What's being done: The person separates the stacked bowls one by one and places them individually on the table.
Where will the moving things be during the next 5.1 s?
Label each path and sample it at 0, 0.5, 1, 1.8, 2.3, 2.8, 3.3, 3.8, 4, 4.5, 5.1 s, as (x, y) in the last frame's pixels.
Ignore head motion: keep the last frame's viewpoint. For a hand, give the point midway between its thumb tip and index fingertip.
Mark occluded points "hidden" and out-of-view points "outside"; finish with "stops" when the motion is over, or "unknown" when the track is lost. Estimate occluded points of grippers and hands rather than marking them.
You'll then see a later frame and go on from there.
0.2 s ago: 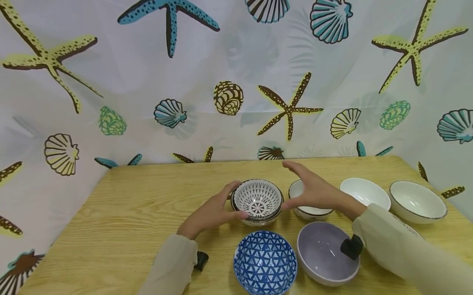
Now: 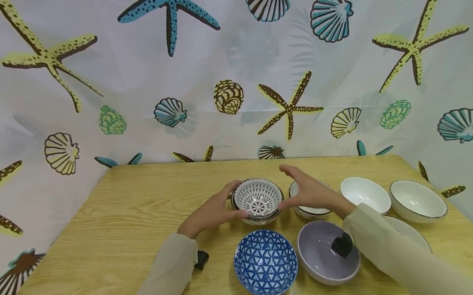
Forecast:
white bowl with black pattern: (258, 198) (258, 198) (257, 197) (257, 198) (258, 191) (259, 184) (262, 183) (266, 182) (270, 182) (286, 175) (317, 175)
right hand: (262, 181) (254, 190) (254, 190) (253, 189) (255, 181) (254, 177) (254, 178) (257, 177) (260, 177) (274, 171) (304, 171)

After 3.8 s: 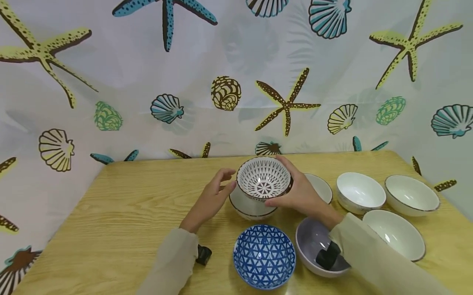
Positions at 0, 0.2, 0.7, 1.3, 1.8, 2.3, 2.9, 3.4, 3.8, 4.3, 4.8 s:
white bowl with black pattern: (264, 179) (267, 179) (283, 172) (314, 171) (353, 176) (391, 188) (435, 205) (454, 226) (457, 240) stops
left hand: (225, 173) (230, 181) (231, 189) stops
right hand: (254, 174) (258, 173) (272, 168) (301, 167) (336, 171) (370, 182) (410, 200) (431, 219) (433, 229) (429, 230) (431, 234)

